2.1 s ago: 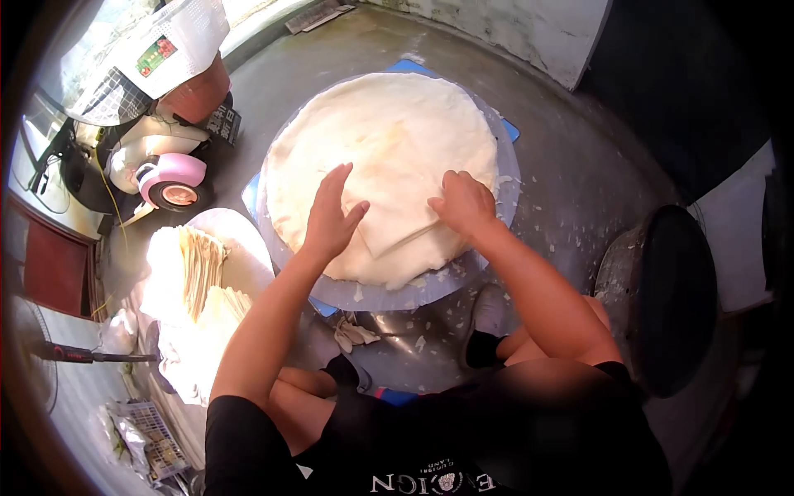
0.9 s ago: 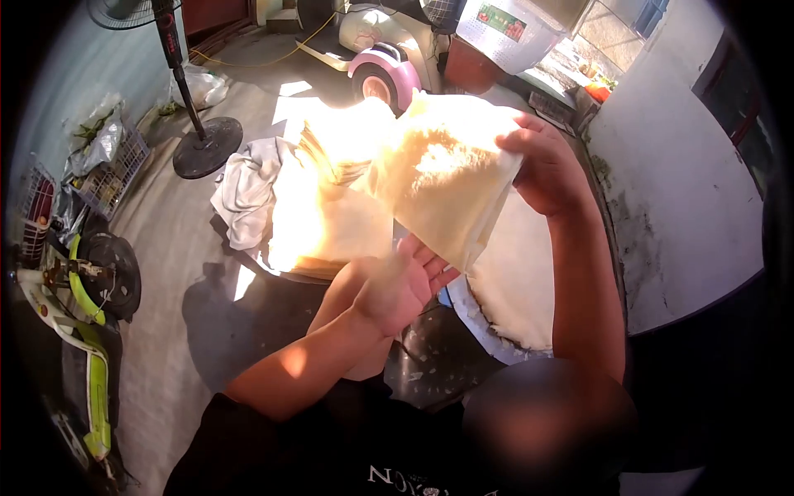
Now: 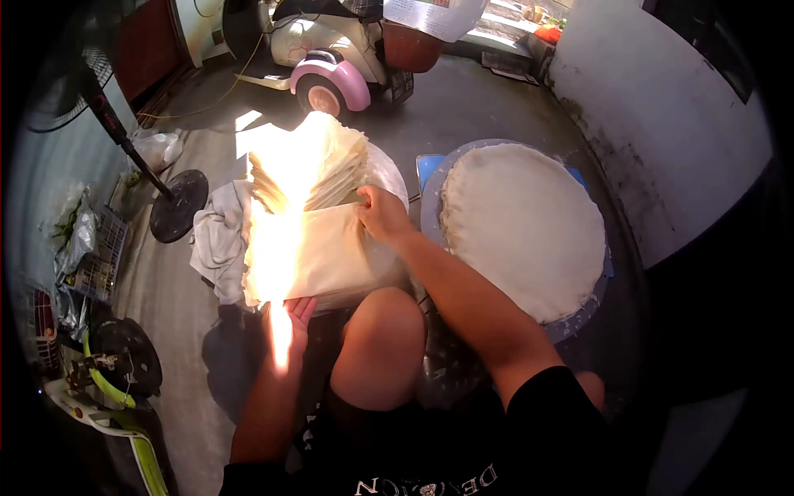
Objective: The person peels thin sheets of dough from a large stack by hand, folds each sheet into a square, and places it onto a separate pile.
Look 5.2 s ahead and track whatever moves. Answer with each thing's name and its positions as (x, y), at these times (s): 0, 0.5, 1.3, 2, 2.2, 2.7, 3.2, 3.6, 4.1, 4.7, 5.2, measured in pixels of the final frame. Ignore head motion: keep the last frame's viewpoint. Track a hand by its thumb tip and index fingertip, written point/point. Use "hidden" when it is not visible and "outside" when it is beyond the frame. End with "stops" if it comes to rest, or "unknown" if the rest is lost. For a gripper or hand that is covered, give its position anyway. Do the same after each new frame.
thin pale dough sheet: (521, 229) (521, 229) (531, 234) (533, 227) (538, 225) (532, 222) (532, 228) (534, 219) (550, 228) (607, 224) (678, 191)
left hand: (273, 287)/(288, 281) (388, 263)/(402, 266) (487, 293)/(503, 283) (520, 248)/(520, 245) (535, 260)/(540, 256) (478, 217)/(478, 231) (516, 217)/(516, 221) (523, 240)/(522, 240) (516, 251)/(514, 248) (519, 260)/(515, 257) (525, 264)/(523, 262)
right hand: (363, 208)/(366, 194) (511, 291)/(517, 279) (523, 305)/(528, 299) (548, 262)/(550, 265) (553, 257)/(554, 261) (560, 257)/(561, 263) (520, 218)/(529, 201) (498, 193)/(496, 194) (586, 181)/(586, 185) (680, 173)/(678, 176) (717, 123)/(715, 128)

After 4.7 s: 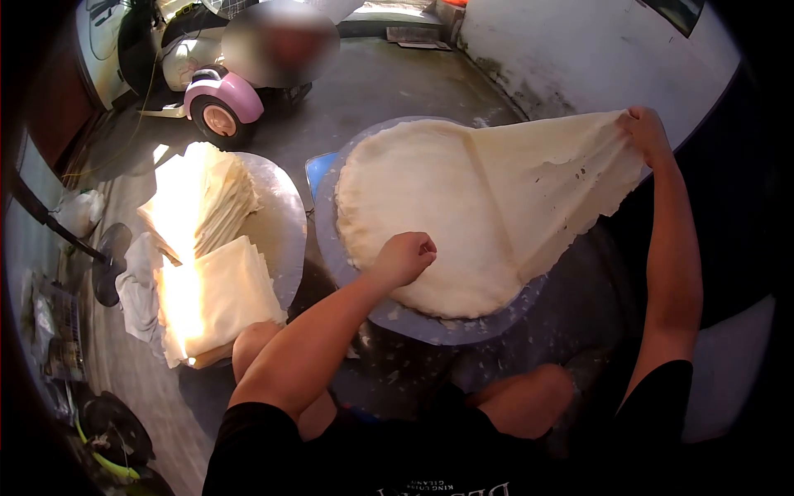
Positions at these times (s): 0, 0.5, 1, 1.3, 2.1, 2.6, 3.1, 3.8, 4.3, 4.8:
thin pale dough sheet: (540, 186) (623, 139) (443, 259) (446, 270) (461, 272) (456, 286) (465, 287) (486, 216) (531, 181) (456, 258)
left hand: (432, 257)/(430, 252) (441, 260)/(439, 257) (368, 205)/(370, 210) (398, 232)/(393, 221) (407, 243)/(413, 224) (401, 263)/(398, 245) (454, 223)/(462, 207) (421, 80)/(404, 72) (398, 164)/(402, 153) (351, 322)/(362, 315)
right hand: (621, 117)/(618, 122) (664, 55)/(661, 61) (446, 281)/(446, 264) (536, 277)/(542, 276) (524, 292)/(524, 295) (532, 281)/(530, 277) (558, 261)/(554, 256) (583, 163)/(580, 162) (602, 226)/(602, 217) (529, 330)/(525, 324)

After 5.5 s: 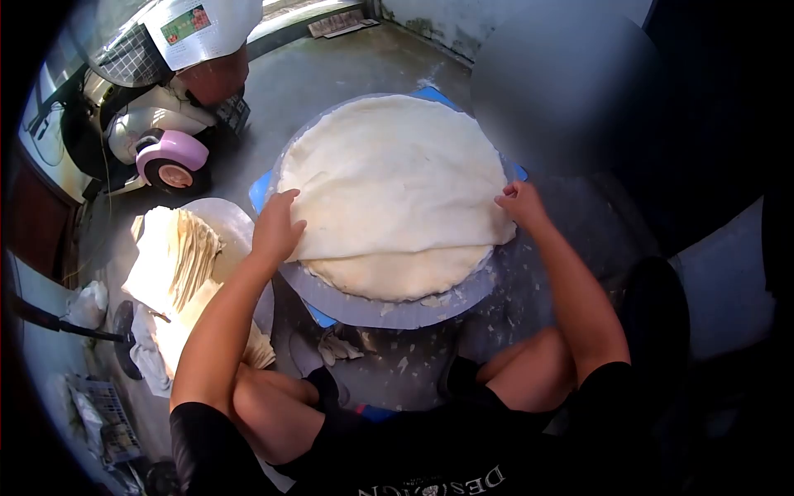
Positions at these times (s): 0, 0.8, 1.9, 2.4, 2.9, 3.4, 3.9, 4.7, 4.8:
thin pale dough sheet: (397, 192) (386, 189) (358, 203) (357, 203) (358, 201) (357, 202) (357, 205) (397, 203) (404, 202)
left hand: (306, 226)/(297, 194) (442, 286)/(445, 249) (414, 275)/(407, 250) (410, 279)/(404, 260) (406, 277)/(402, 257) (381, 276)/(376, 263) (292, 252)/(297, 258) (419, 240)/(414, 230) (412, 227)/(408, 215)
right hand: (494, 200)/(503, 198) (509, 211)/(506, 208) (422, 156)/(410, 158) (437, 155)/(421, 156) (426, 154)/(424, 152) (385, 213)/(396, 177) (382, 216)/(395, 180) (369, 287)/(372, 262) (382, 284)/(385, 268)

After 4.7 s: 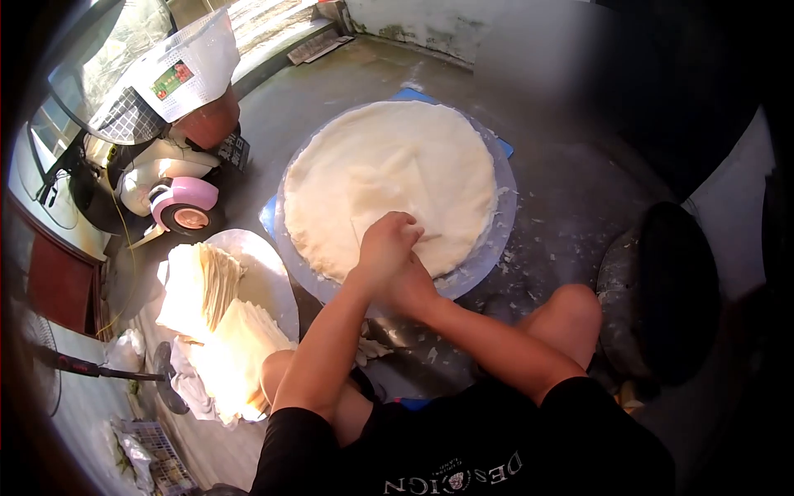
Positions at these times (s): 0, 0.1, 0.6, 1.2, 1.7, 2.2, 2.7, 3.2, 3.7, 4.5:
thin pale dough sheet: (387, 198) (394, 196) (397, 203) (382, 206) (206, 279) (219, 374) (228, 368) (227, 370) (237, 363) (239, 353)
left hand: (414, 228)/(408, 219) (405, 217)/(400, 206) (392, 199)/(379, 172) (277, 246)/(270, 225) (247, 344)/(256, 327) (204, 420)/(209, 394) (227, 404)/(222, 397) (226, 395)/(204, 381) (236, 375)/(211, 363) (232, 374)/(210, 359)
right hand: (376, 279)/(376, 256) (387, 273)/(387, 258) (417, 231)/(425, 223) (414, 216)/(424, 208) (186, 235)/(183, 217) (216, 325)/(212, 317) (230, 307)/(224, 294) (232, 319)/(236, 299) (238, 321)/(242, 314) (310, 273)/(300, 263)

